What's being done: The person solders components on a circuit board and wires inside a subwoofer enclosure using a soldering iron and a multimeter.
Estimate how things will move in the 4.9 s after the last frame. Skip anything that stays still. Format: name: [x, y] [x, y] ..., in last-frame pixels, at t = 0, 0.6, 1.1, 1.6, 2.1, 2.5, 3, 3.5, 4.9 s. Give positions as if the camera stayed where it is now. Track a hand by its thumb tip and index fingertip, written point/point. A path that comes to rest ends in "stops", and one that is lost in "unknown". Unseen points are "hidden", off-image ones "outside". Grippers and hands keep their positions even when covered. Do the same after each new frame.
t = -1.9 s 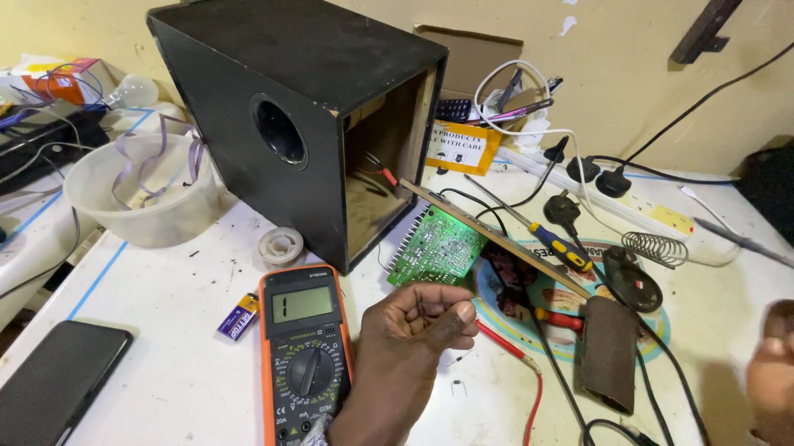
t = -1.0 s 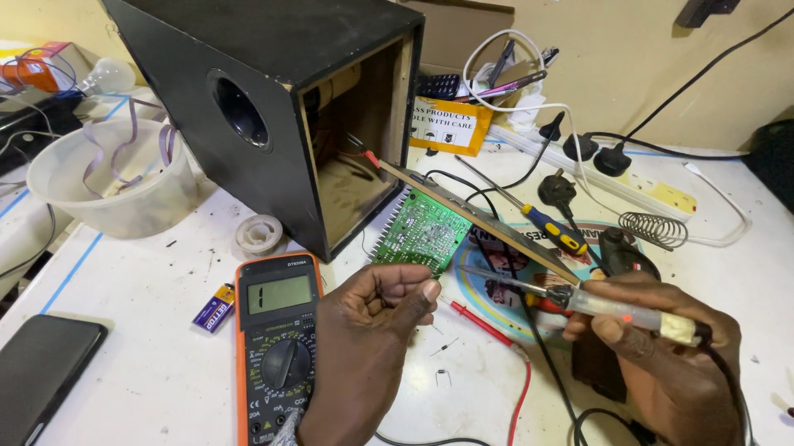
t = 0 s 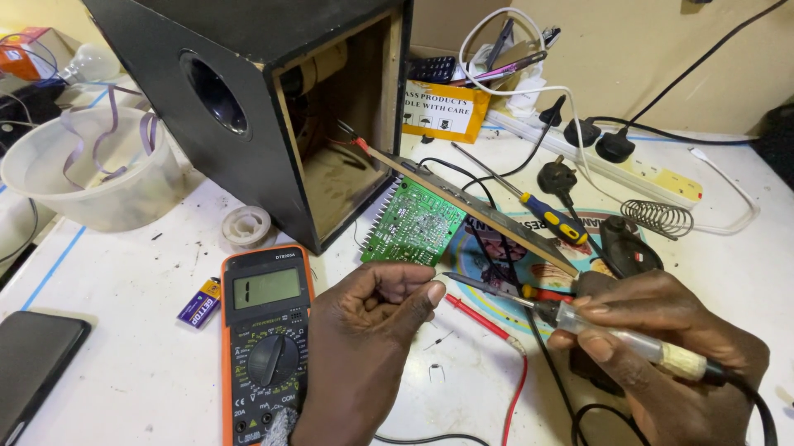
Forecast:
soldering iron with clear handle: [578, 322] [573, 322] [597, 298] [729, 287] [663, 284] [594, 301] [594, 300] [592, 307] [591, 309]
small black diode with wire leads: [437, 275] [437, 276] hidden hidden hidden [447, 282] [447, 281] [444, 286] [444, 290]
right hand: [586, 337]/[593, 308] [577, 337]/[585, 312] [592, 303]/[601, 291] [779, 301]/[749, 270] [722, 277]/[692, 280] [626, 307]/[609, 291] [628, 308]/[612, 291] [626, 312]/[612, 297] [623, 317]/[609, 298]

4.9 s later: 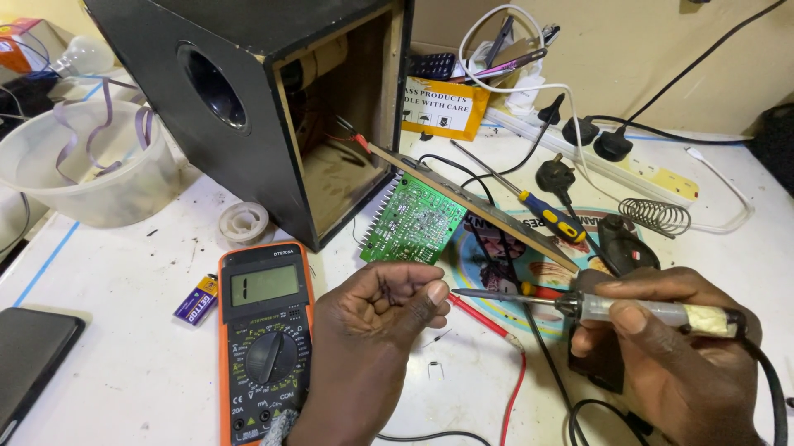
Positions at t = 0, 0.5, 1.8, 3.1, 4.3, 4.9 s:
soldering iron with clear handle: [593, 307] [621, 287] [542, 301] [564, 297] [566, 301] [570, 305]
small black diode with wire leads: [447, 289] [478, 303] [507, 332] [503, 324] hidden [441, 365]
left hand: [443, 288]/[442, 275] [473, 318]/[471, 300] [504, 339]/[502, 337] [498, 332]/[493, 326] [438, 350]/[455, 359] [428, 338]/[425, 354]
right hand: [626, 315]/[611, 297] [666, 328]/[635, 283] [519, 338]/[539, 312] [534, 325]/[557, 294] [541, 326]/[561, 303] [544, 345]/[563, 315]

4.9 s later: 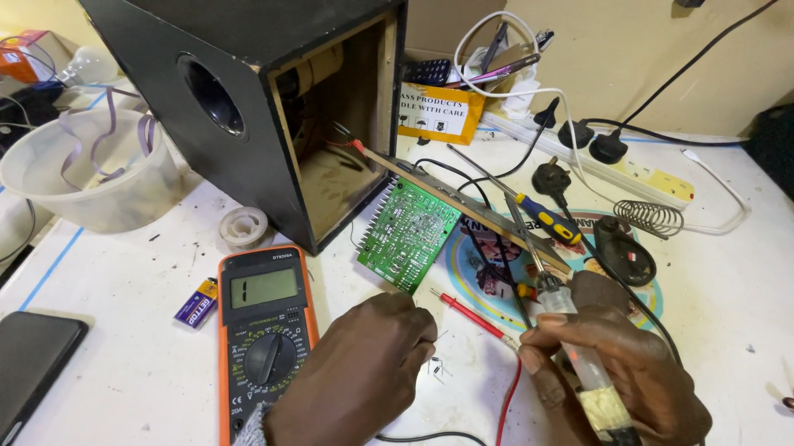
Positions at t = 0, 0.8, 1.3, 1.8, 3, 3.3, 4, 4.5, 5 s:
soldering iron with clear handle: [561, 310] [538, 301] [536, 308] [536, 304] [537, 304] [568, 299] [543, 310] [529, 311] [525, 303]
left hand: [423, 342]/[420, 359] [461, 351]/[476, 354] [467, 333]/[478, 339] [482, 342]/[480, 350] [496, 350]/[486, 350] [475, 330]/[473, 330] [484, 333]/[483, 326] [486, 332]/[484, 346] [478, 329]/[474, 338]
right hand: [536, 350]/[554, 320] [510, 350]/[522, 311] [563, 367]/[529, 327] [507, 352]/[526, 315] [504, 341]/[534, 317] [524, 350]/[569, 318] [514, 352]/[541, 327] [508, 358]/[522, 328] [499, 353]/[522, 312]

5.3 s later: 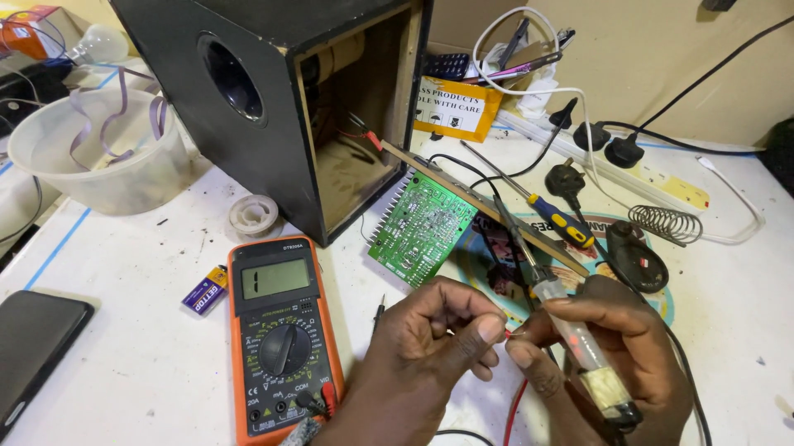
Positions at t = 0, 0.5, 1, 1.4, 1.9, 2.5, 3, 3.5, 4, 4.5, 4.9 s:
soldering iron with clear handle: [555, 299] [559, 297] [544, 302] [547, 307] [557, 300] [560, 298] [560, 300] [560, 312] [572, 304] [549, 312] [552, 304]
small black diode with wire leads: [510, 333] [505, 334] [504, 350] [505, 349] [509, 337] [515, 340] stops
left hand: [498, 320]/[491, 324] [491, 323]/[492, 333] [496, 332]/[493, 346] [498, 336]/[494, 353] [499, 332]/[499, 343] [515, 351]/[503, 351] [506, 333]/[501, 345] [498, 337]/[495, 350] [504, 336]/[498, 347] [497, 350]/[497, 357] [511, 336]/[506, 345]
right hand: [513, 346]/[557, 308] [523, 342]/[566, 302] [535, 369]/[552, 314] [519, 352]/[548, 315] [515, 342]/[560, 306] [516, 346]/[563, 304] [520, 350]/[565, 309] [565, 396]/[550, 333] [536, 357]/[576, 315] [551, 384]/[551, 333] [538, 367]/[556, 320]

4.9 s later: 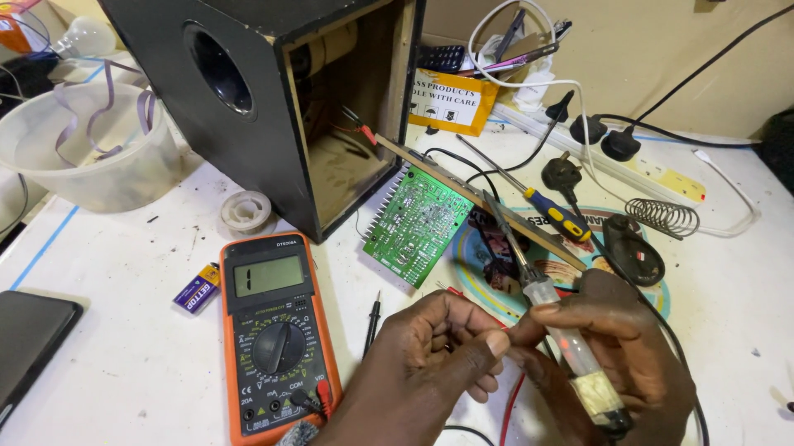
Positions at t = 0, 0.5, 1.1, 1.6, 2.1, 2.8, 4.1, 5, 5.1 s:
soldering iron with clear handle: [546, 301] [552, 293] [552, 295] [632, 273] [618, 295] [615, 297] [613, 328] [619, 312] [621, 311]
small black diode with wire leads: [510, 343] [512, 336] [514, 344] [473, 303] [476, 302] [479, 299] [461, 286] stops
left hand: [504, 333]/[499, 343] [504, 338]/[502, 345] [512, 346]/[502, 347] [463, 299]/[460, 301] [463, 295]/[461, 299] [468, 296]/[464, 302] [452, 281]/[451, 281] stops
right hand: [532, 365]/[550, 317] [527, 339]/[551, 301] [531, 345]/[548, 302] [718, 273]/[635, 258] [667, 267]/[610, 282] [654, 267]/[602, 286] [659, 324]/[636, 322] [669, 291]/[651, 305] [669, 293]/[652, 302]

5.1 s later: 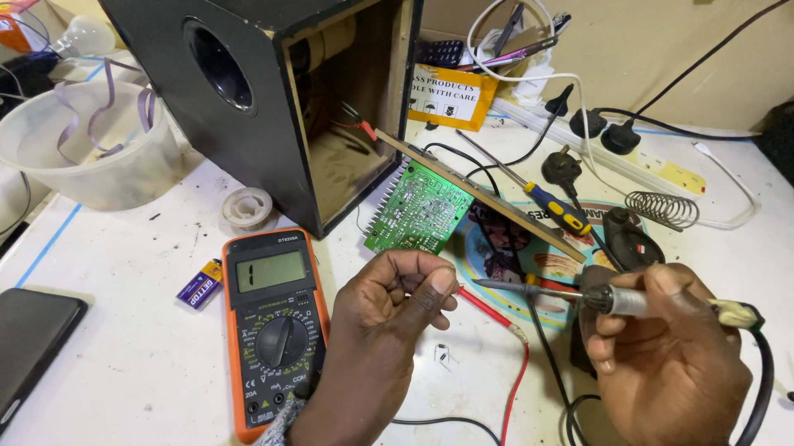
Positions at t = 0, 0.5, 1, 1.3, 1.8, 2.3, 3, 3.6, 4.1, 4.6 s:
soldering iron with clear handle: [618, 301] [638, 291] [610, 300] [610, 303] [575, 317] [550, 325] [546, 327] [536, 318] [543, 322] [544, 322]
small black diode with wire leads: [458, 281] [452, 320] [447, 355] [447, 355] hidden hidden hidden hidden hidden hidden
left hand: [447, 274]/[448, 272] [426, 354]/[437, 370] [416, 315]/[430, 305] [372, 328]/[406, 321] [482, 323]/[475, 332] [497, 346]/[497, 335] [512, 350]/[512, 340] [493, 348]/[501, 342] [494, 333]/[495, 337] [497, 339]/[496, 347]
right hand: [666, 282]/[649, 292] [684, 271]/[671, 276] [640, 276]/[633, 284] [655, 281]/[644, 291] [536, 324]/[564, 299] [518, 328]/[538, 318] [519, 334]/[528, 323] [519, 355]/[530, 322] [515, 334]/[539, 316] [514, 340]/[533, 303]

